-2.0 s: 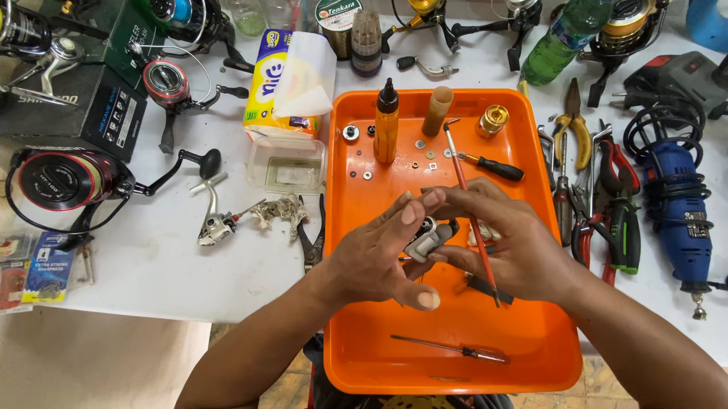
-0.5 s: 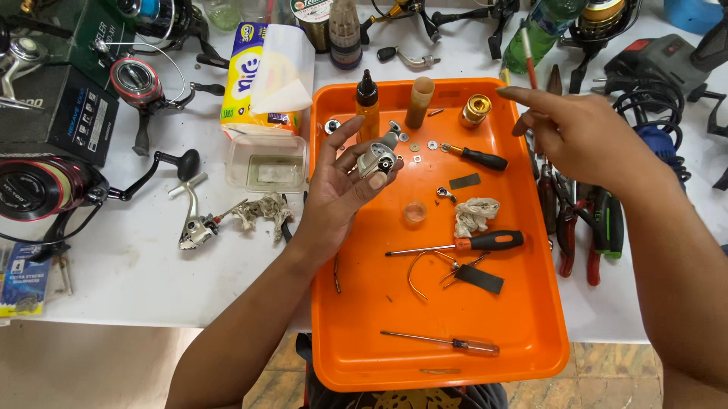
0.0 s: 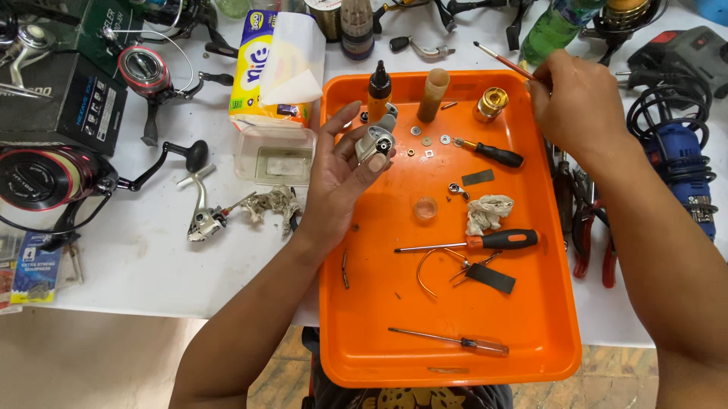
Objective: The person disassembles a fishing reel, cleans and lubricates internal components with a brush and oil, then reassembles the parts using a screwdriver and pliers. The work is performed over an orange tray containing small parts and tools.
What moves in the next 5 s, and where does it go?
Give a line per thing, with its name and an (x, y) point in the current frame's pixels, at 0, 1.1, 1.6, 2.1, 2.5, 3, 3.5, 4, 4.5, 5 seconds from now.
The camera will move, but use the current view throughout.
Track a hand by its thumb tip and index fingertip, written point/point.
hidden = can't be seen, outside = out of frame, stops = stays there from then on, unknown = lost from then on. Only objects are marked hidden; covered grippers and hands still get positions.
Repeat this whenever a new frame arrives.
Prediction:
silver reel rotor: (377, 141) (385, 146) (377, 143) (387, 154) (383, 159) (395, 167) (391, 178) (395, 191) (396, 195) (396, 197)
thin red paintbrush: (518, 69) (523, 95) stops
crumpled white rag: (488, 212) (488, 212) (512, 207) stops
small silver bail arm: (457, 190) (457, 190) (457, 190) (457, 190) (454, 192) (472, 206) (465, 205) (468, 197) (447, 195) (429, 192)
left hand: (379, 158)/(359, 107) (386, 168)/(372, 113) (378, 166)/(363, 113) (392, 180)/(367, 116) (392, 179)/(373, 121) (400, 188)/(388, 128) (384, 186)/(409, 144) (421, 219)/(417, 154) (428, 213)/(418, 144) (422, 209)/(415, 142)
right hand: (534, 82)/(545, 81) (485, 200)/(487, 182) (508, 203)/(507, 192) (473, 196)/(476, 179) (463, 196)/(467, 185) (482, 191)/(487, 179) (472, 211)/(474, 203) (471, 201)/(466, 189) (446, 208)/(438, 187) (427, 198)/(425, 188)

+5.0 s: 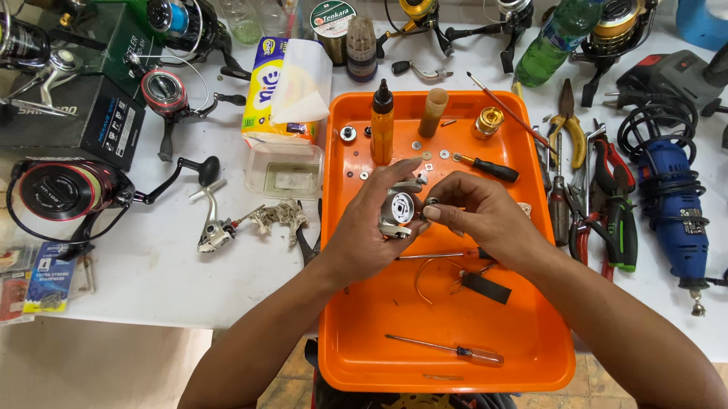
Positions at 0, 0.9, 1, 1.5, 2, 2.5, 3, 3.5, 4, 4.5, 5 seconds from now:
silver reel rotor: (399, 209) (391, 202) (386, 199) (374, 195) (376, 193) (376, 194) (374, 192) (376, 193) (382, 198) (385, 200) (389, 202)
thin red paintbrush: (513, 114) (513, 114) (507, 104) (504, 78) (502, 27) (445, 38) (459, 36) (528, 130) (520, 156) (509, 164) (506, 163)
small silver bail arm: (430, 204) (426, 204) (422, 198) (414, 194) (414, 191) (412, 190) (411, 188) (417, 194) (421, 198) (424, 200) (426, 202)
left hand: (424, 221)/(417, 158) (417, 219)/(405, 151) (411, 214)/(394, 146) (402, 211)/(381, 140) (402, 209)/(384, 140) (402, 208)/(381, 141) (400, 208)/(378, 139) (404, 210)/(381, 138) (413, 214)/(388, 142) (413, 218)/(391, 145) (416, 220)/(394, 146)
right hand: (428, 211)/(427, 202) (509, 111)/(510, 107) (512, 102)/(513, 96) (508, 89)/(511, 77) (507, 16)/(502, 29) (442, 58)/(442, 68) (459, 37)/(463, 48) (510, 146)/(509, 146) (482, 175)/(480, 169) (473, 180)/(473, 180) (468, 181)/(473, 180)

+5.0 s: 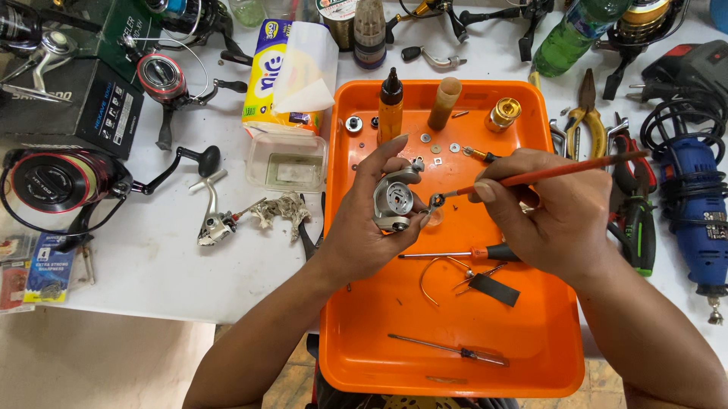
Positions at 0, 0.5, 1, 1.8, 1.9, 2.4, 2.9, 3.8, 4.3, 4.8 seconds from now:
thin red paintbrush: (537, 175) (546, 183) (533, 185) (559, 177) (546, 176) (569, 193) (565, 196) (556, 222) (555, 218) (555, 203)
right hand: (482, 182)/(487, 180) (493, 187)/(486, 191) (480, 194)/(485, 191) (503, 185)/(497, 181) (496, 182)/(493, 180) (516, 197)/(509, 188) (515, 195)/(503, 187) (501, 212)/(495, 208) (505, 211)/(496, 207) (513, 211)/(498, 200)

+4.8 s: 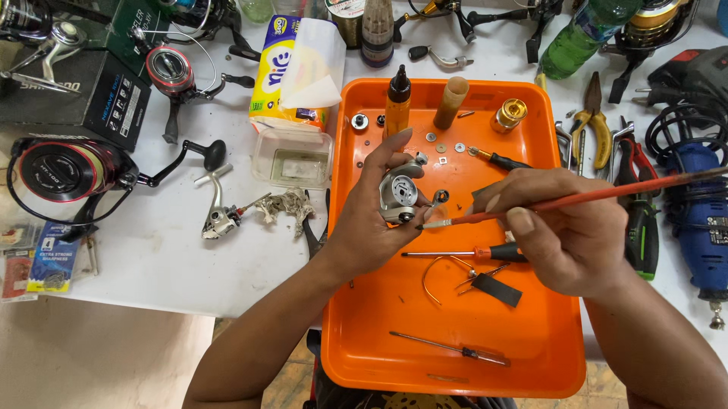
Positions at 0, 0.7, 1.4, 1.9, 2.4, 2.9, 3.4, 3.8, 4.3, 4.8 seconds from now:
silver reel rotor: (399, 194) (392, 188) (389, 189) (391, 189) (387, 189) (392, 193) (410, 213) (413, 225) (415, 223) (418, 231)
thin red paintbrush: (563, 201) (600, 130) (540, 93) (537, 104) (540, 111) stops
small silver bail arm: (439, 199) (433, 192) (436, 192) (439, 196) (439, 201) (463, 199) (476, 211) (457, 217) (464, 208) (471, 223)
left hand: (430, 214)/(409, 136) (422, 204)/(397, 131) (420, 205)/(393, 128) (423, 207)/(395, 128) (422, 211)/(391, 126) (420, 211)/(398, 128) (438, 228)/(423, 145) (439, 259)/(432, 166) (450, 254)/(425, 191) (451, 272)/(427, 197)
right hand: (519, 210)/(504, 199) (605, 128)/(568, 111) (540, 98)/(545, 84) (533, 106)/(543, 94) (446, 212)/(433, 191) (463, 211)/(456, 196) (479, 225)/(468, 204) (455, 228)/(447, 205) (466, 217)/(458, 199) (474, 235)/(462, 214)

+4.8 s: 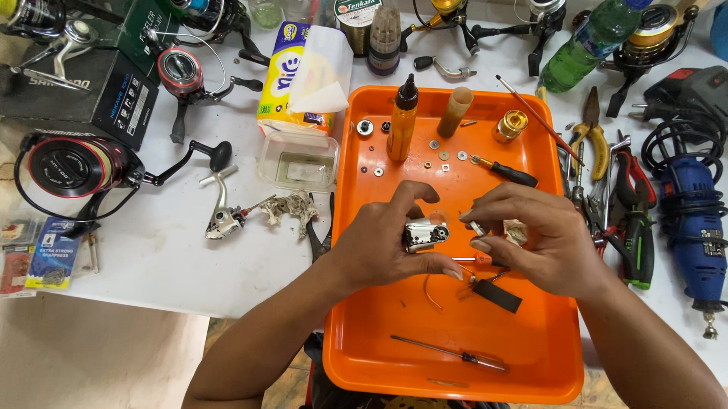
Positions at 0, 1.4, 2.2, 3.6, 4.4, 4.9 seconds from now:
silver reel rotor: (423, 234) (417, 218) (417, 225) (414, 220) (412, 211) (415, 209)
black screwdriver with gold shaft: (505, 172) (505, 172) (508, 166) (493, 249) (499, 244) (504, 245)
left hand: (455, 275)/(432, 201) (446, 247)/(426, 182) (446, 256)/(433, 200) (435, 211)/(422, 191) (431, 219)/(431, 202) (430, 217)/(441, 200)
right hand: (478, 239)/(467, 218) (505, 228)/(510, 216) (510, 176)/(522, 163) (472, 256)/(476, 245) (461, 251)/(475, 238) (462, 253)/(475, 238)

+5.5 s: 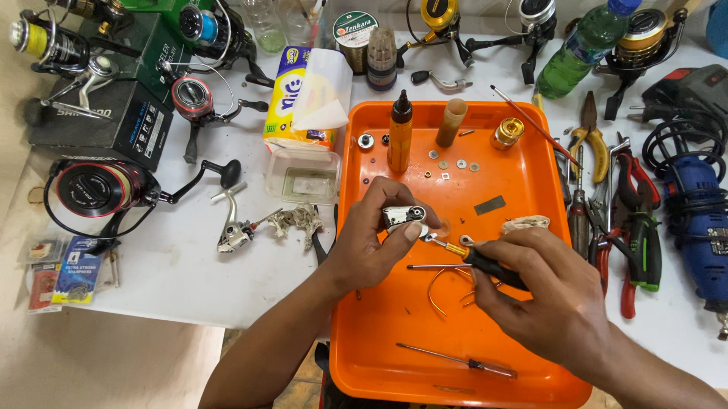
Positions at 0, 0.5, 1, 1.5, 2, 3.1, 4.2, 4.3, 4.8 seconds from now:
silver reel rotor: (404, 217) (408, 205) (403, 201) (416, 208) (431, 230) (425, 227) stops
small silver bail arm: (468, 241) (468, 241) (468, 241) (468, 239) (475, 224) (456, 208) (453, 204) stops
black screwdriver with gold shaft: (475, 259) (520, 195) (501, 187) (501, 187) (501, 187) hidden hidden hidden hidden
left hand: (419, 223)/(414, 211) (416, 211)/(422, 192) (410, 206)/(408, 185) (425, 217)/(425, 193) (446, 251)/(442, 214) (427, 216)/(429, 205) (422, 205)/(426, 203) stops
right hand: (473, 268)/(484, 244) (514, 202)/(528, 192) (487, 220)/(490, 218) (472, 245)/(473, 232) (481, 229)/(469, 218) (460, 208)/(444, 203) (457, 206)/(443, 201) stops

